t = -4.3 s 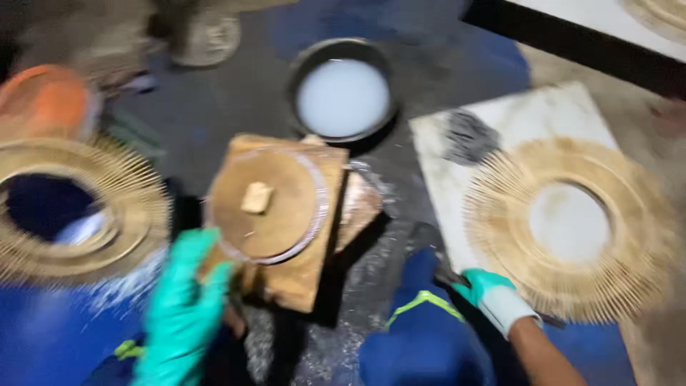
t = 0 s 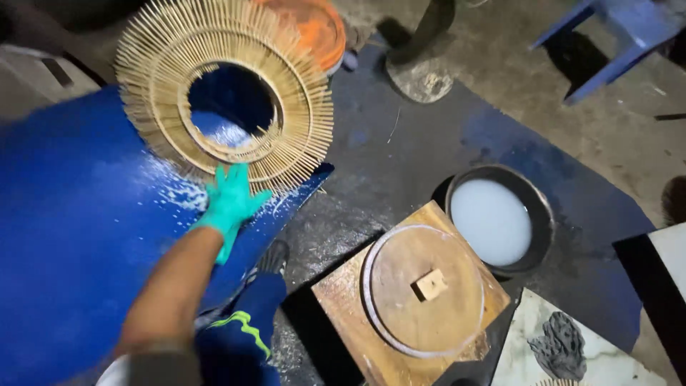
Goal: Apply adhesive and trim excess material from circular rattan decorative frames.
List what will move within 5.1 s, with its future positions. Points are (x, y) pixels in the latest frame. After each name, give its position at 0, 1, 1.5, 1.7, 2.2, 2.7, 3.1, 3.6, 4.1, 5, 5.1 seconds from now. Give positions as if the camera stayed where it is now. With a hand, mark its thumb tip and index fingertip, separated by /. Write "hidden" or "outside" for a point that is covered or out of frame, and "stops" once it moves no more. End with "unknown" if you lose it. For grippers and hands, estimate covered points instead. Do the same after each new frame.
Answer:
large rattan sunburst frame: (228, 104) (238, 131) (395, 196) (445, 309) (461, 313) (463, 316) (466, 323) (438, 333) (453, 325) (455, 328) (440, 317)
left hand: (271, 196)/(243, 161) (287, 158)/(276, 140) (439, 282)/(454, 246) outside/(490, 379) outside/(460, 380) (424, 383)/(436, 347) outside/(418, 385) outside/(396, 384) outside/(407, 378) outside/(437, 379) (405, 385)/(417, 372)

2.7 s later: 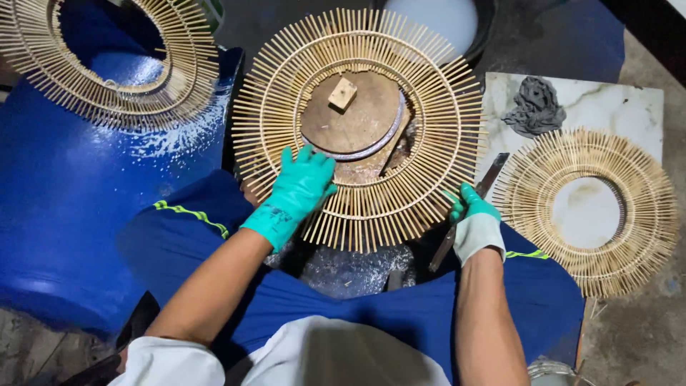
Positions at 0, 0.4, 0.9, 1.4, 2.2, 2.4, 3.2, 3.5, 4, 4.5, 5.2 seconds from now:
large rattan sunburst frame: (358, 129) (365, 134) (353, 154) (362, 142) (352, 141) (342, 138) (351, 143) (344, 140) (355, 142) (351, 150) (339, 148)
long dark metal blade: (468, 212) (471, 219) (461, 234) (470, 225) outside outside hidden hidden hidden hidden hidden
left hand: (333, 189)/(332, 159) (334, 202)/(331, 193) (328, 209)/(330, 204) (337, 203)/(332, 195) (344, 200)/(355, 186) (334, 201)/(343, 189) (288, 186)/(266, 168) (243, 182)/(245, 185) (255, 96)/(246, 90) (331, 91)/(328, 91) (346, 91)/(334, 87)
right hand: (460, 188)/(458, 194) (457, 192)/(456, 199) (459, 195)/(459, 202) (467, 197)/(466, 204) outside outside unknown

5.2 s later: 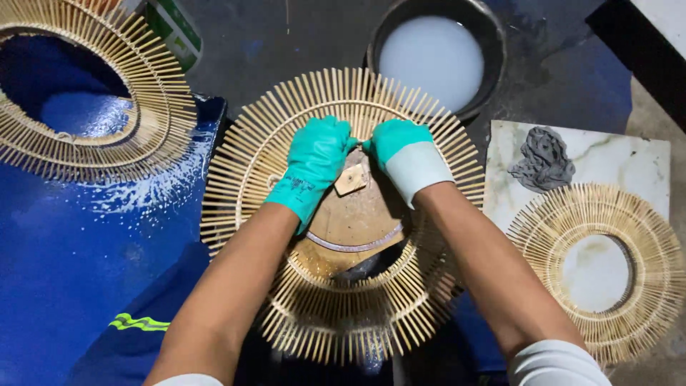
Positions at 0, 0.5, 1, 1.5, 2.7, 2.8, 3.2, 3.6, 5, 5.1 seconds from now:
large rattan sunburst frame: (348, 211) (342, 214) (340, 207) (346, 213) (360, 209) (359, 213) (359, 216) (353, 226) (376, 208) (376, 208)
left hand: (357, 144)/(342, 138) (352, 136)/(349, 130) (354, 138)/(338, 130) (346, 139)/(345, 134) (237, 169)/(233, 154) (225, 195)/(208, 180) (321, 175)/(309, 160) (341, 153)/(337, 149) (255, 163)/(238, 143) (252, 181)/(222, 160)
right hand: (365, 148)/(385, 144) (361, 139)/(384, 141) (363, 143)/(384, 146) (355, 139)/(383, 143) (486, 247)/(478, 250) (485, 245)/(478, 246) (451, 202)/(469, 197) (348, 152)/(368, 149) (492, 253)/(484, 255) (494, 247)/(491, 250)

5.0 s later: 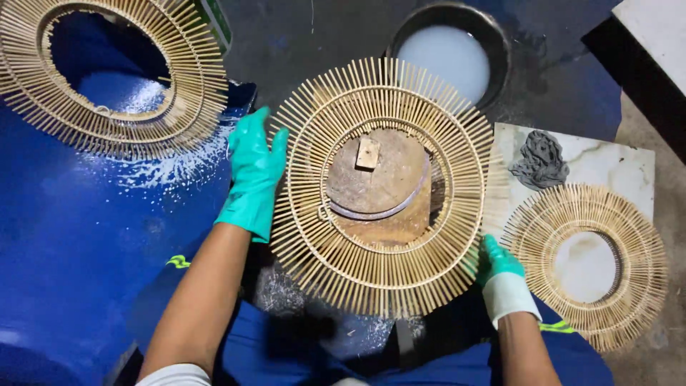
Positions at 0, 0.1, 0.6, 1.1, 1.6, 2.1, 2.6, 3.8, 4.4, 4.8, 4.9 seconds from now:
large rattan sunburst frame: (386, 186) (386, 186) (367, 164) (365, 165) (359, 158) (356, 165) (359, 155) (350, 155) (356, 155) (358, 156) (356, 150)
round wooden turntable with center block: (371, 163) (371, 163) (371, 163) (371, 163) (359, 158) (355, 165) (356, 157) (347, 156) (355, 156) (358, 156) (354, 152)
left hand: (284, 132)/(271, 114) (279, 150)/(255, 130) (256, 176)/(242, 164) (258, 189)/(250, 182) (407, 197)/(415, 148) (386, 155)/(374, 117) (386, 150)/(371, 98) (404, 170)/(405, 147) (405, 191)/(415, 150) (393, 169)/(375, 121) (373, 174)/(344, 119)
right hand: (489, 239)/(482, 242) (492, 232)/(488, 236) (466, 177)/(477, 176) (464, 164)/(476, 162) (456, 153)/(474, 151) (459, 163)/(488, 150) (447, 183)/(481, 172) (445, 203)/(459, 215) (447, 175)/(472, 183) (453, 209)/(456, 224) (465, 207)/(463, 219)

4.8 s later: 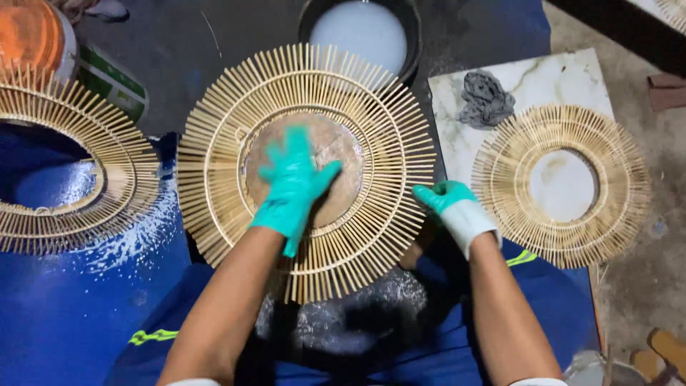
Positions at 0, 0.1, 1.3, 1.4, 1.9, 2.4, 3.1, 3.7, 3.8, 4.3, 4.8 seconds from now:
long dark metal blade: hidden hidden (614, 366) (620, 370) outside outside (413, 244) (404, 264) (400, 263) (436, 254) (443, 258)
left hand: (343, 172)/(308, 131) (325, 184)/(276, 142) unknown
right hand: (414, 191)/(424, 202) (424, 185)/(429, 195) (602, 364)/outside (608, 367)/outside unknown

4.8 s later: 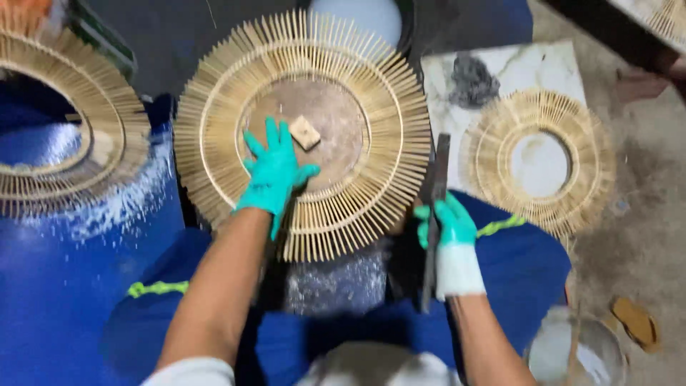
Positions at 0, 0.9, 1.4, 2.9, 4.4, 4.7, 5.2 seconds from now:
long dark metal blade: (434, 222) (406, 223) (536, 203) (504, 202) (430, 215) (420, 212) (425, 247)
right hand: (439, 203)/(431, 195) (406, 203)/(403, 189) (505, 180)/(487, 163) (455, 197)/(438, 193) (427, 191)/(422, 183) (425, 191)/(421, 179) (423, 218)/(417, 208)

